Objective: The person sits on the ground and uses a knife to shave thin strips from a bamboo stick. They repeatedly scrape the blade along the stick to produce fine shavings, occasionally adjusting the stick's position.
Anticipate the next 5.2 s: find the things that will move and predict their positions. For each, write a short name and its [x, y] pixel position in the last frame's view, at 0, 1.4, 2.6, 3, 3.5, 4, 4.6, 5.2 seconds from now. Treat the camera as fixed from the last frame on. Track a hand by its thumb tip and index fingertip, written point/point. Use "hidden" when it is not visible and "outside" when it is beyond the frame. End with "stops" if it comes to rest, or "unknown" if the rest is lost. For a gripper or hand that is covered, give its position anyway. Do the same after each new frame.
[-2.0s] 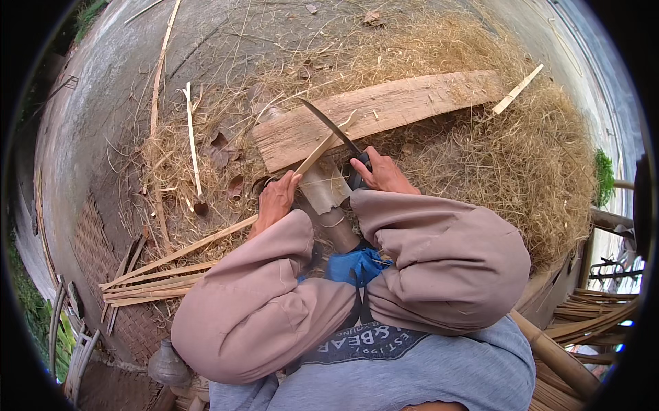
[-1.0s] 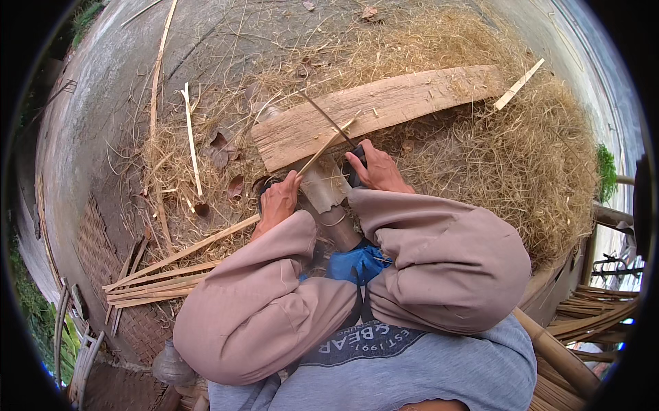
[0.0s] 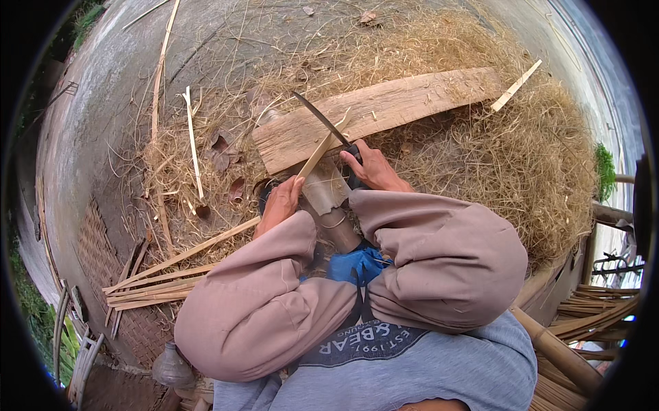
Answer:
large black-handled knife: [333, 128] [330, 112] [329, 119] [328, 124] [333, 127] [341, 125] [333, 128] [333, 128]
left hand: [301, 180]/[297, 186] [298, 182]/[292, 183] [296, 183]/[292, 187] [297, 183]/[292, 179] [298, 182]/[292, 181] [297, 182]/[292, 184] [305, 182]/[303, 200] [304, 181]/[292, 173]
right hand: [343, 154]/[355, 153] [341, 148]/[350, 144] [340, 152]/[350, 149] [341, 152]/[354, 152] [342, 147]/[349, 157] [349, 140]/[348, 158] [346, 156]/[360, 154] [345, 158]/[358, 156]

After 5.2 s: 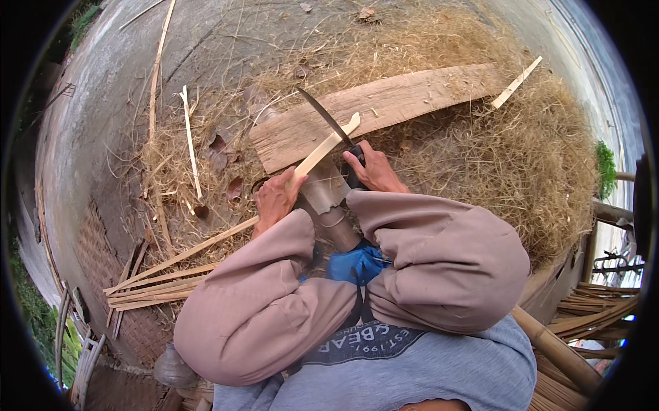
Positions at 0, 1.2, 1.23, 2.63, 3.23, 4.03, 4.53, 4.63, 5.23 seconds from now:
large black-handled knife: [334, 124] [328, 125] [330, 128] [354, 103] [339, 115] [314, 137] [317, 144] [315, 147] [351, 112]
flat bamboo stick with notched end: [312, 159] [306, 160] [308, 159] [285, 139] [274, 119] [340, 113] [346, 113] stops
left hand: [304, 179]/[292, 170] [297, 174]/[294, 172] [297, 173]/[295, 172] [268, 141]/[211, 131] [304, 141]/[316, 142] [322, 131]/[330, 146] [325, 134]/[338, 153] [326, 134]/[340, 152] [329, 139]/[338, 149]
right hand: [346, 155]/[359, 153] [340, 159]/[353, 152] [341, 158]/[354, 151] [347, 141]/[356, 142] [339, 150]/[342, 153] [339, 160]/[347, 152] [345, 161]/[351, 152] [347, 159]/[354, 150] [373, 137]/[382, 136]

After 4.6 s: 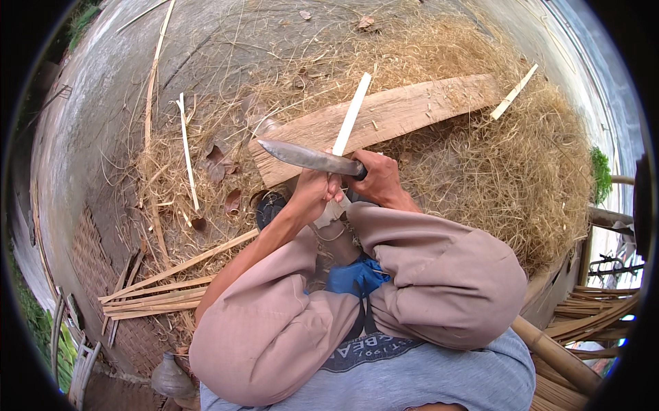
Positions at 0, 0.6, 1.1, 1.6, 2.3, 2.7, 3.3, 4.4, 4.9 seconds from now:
large black-handled knife: [316, 160] [352, 125] [331, 145] [365, 123] [376, 136] [332, 168] [321, 178] [366, 152] [382, 143]
flat bamboo stick with notched end: [348, 125] [350, 130] [355, 128] [357, 137] [336, 157] [342, 153] [346, 152] [330, 139] [327, 136]
left hand: [328, 148]/[342, 166] [331, 154]/[341, 163] [327, 160]/[339, 173] [330, 162]/[342, 176] [317, 179]/[325, 189] [324, 178]/[334, 188] [325, 179]/[332, 188] [324, 182]/[328, 178] [325, 181]/[328, 178]
right hand: [349, 174]/[355, 164] [374, 151]/[383, 149] [354, 170]/[361, 168] [377, 153]/[386, 152] [383, 166]/[392, 161] [352, 198]/[359, 190] [349, 208]/[352, 196] [388, 154]/[360, 183] [399, 157]/[373, 179]

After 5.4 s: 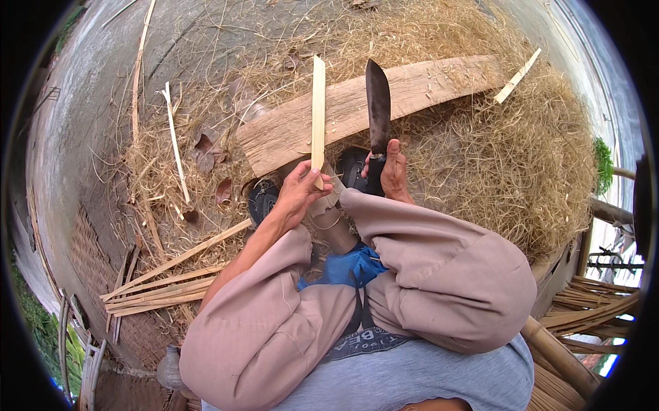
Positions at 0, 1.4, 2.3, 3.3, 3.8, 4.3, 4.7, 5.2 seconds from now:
large black-handled knife: [380, 124] [373, 128] [352, 123] [326, 131] [321, 131] [327, 126] [333, 121] [337, 127]
flat bamboo stick with notched end: [318, 121] [319, 121] [328, 129] [328, 121] [327, 120] [327, 121] [327, 123] [333, 123]
left hand: [316, 168]/[320, 163] [316, 168]/[320, 164] [307, 161]/[315, 170] [300, 152]/[308, 161] [298, 152]/[307, 162] [299, 152]/[304, 162] [302, 153]/[310, 163] [312, 155]/[321, 169]
right hand: [397, 142]/[369, 161] [393, 144]/[365, 165] [348, 165]/[354, 164] [336, 166]/[344, 164] [335, 170]/[343, 169] [335, 168]/[341, 165] [340, 162]/[349, 157] [346, 158]/[356, 153]

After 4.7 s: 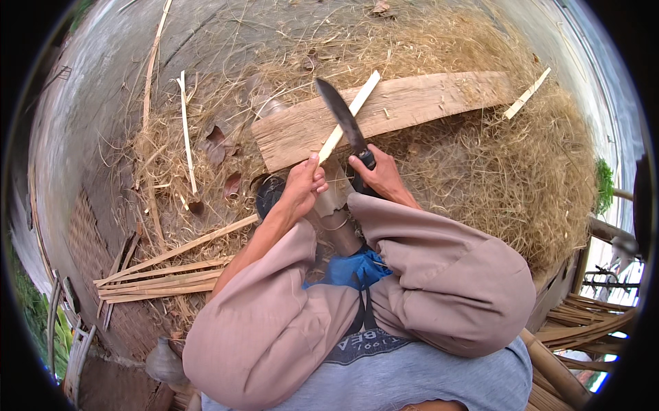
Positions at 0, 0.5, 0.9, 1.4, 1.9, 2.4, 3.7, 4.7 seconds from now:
large black-handled knife: [348, 123] [351, 129] [325, 146] [411, 93] [324, 153] [361, 121] [400, 122] [340, 107]
flat bamboo stick with notched end: [342, 125] [348, 125] [351, 124] [367, 138] [351, 128] [351, 132] [353, 143] [338, 190]
left hand: [315, 152]/[321, 163] [325, 155]/[333, 170] [327, 153]/[338, 168] [338, 164]/[346, 182] [329, 160]/[332, 176] [332, 158]/[340, 174] [323, 171]/[326, 189] [330, 133]/[331, 133]
right hand: [351, 164]/[360, 160] [357, 161]/[368, 157] [349, 172]/[357, 167] [423, 122]/[429, 130] [354, 178]/[359, 172] [382, 151]/[391, 149] [401, 161]/[409, 159] [335, 153]/[338, 154]

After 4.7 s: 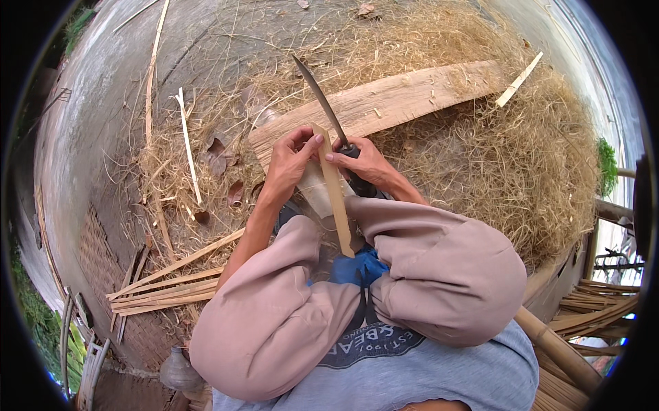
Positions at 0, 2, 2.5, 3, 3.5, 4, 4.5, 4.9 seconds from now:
large black-handled knife: [329, 111] [309, 120] [309, 121] [311, 122] [311, 119] [305, 119] [306, 125] [309, 127]
flat bamboo stick with notched end: [334, 190] [255, 97] [258, 98] [262, 99] [258, 101] stops
left hand: [321, 136]/[323, 136] [215, 63]/[213, 53] [221, 61]/[220, 54] [225, 61]/[224, 53] [223, 51]/[218, 54] [226, 53]/[223, 58] [232, 51]/[232, 52] [239, 49]/[238, 57]
right hand: [328, 155]/[332, 156] [335, 157]/[323, 144] [335, 157]/[323, 144] [334, 159]/[324, 146] [337, 154]/[341, 142] [334, 154]/[340, 138] [331, 158]/[336, 146] [335, 161]/[337, 145]

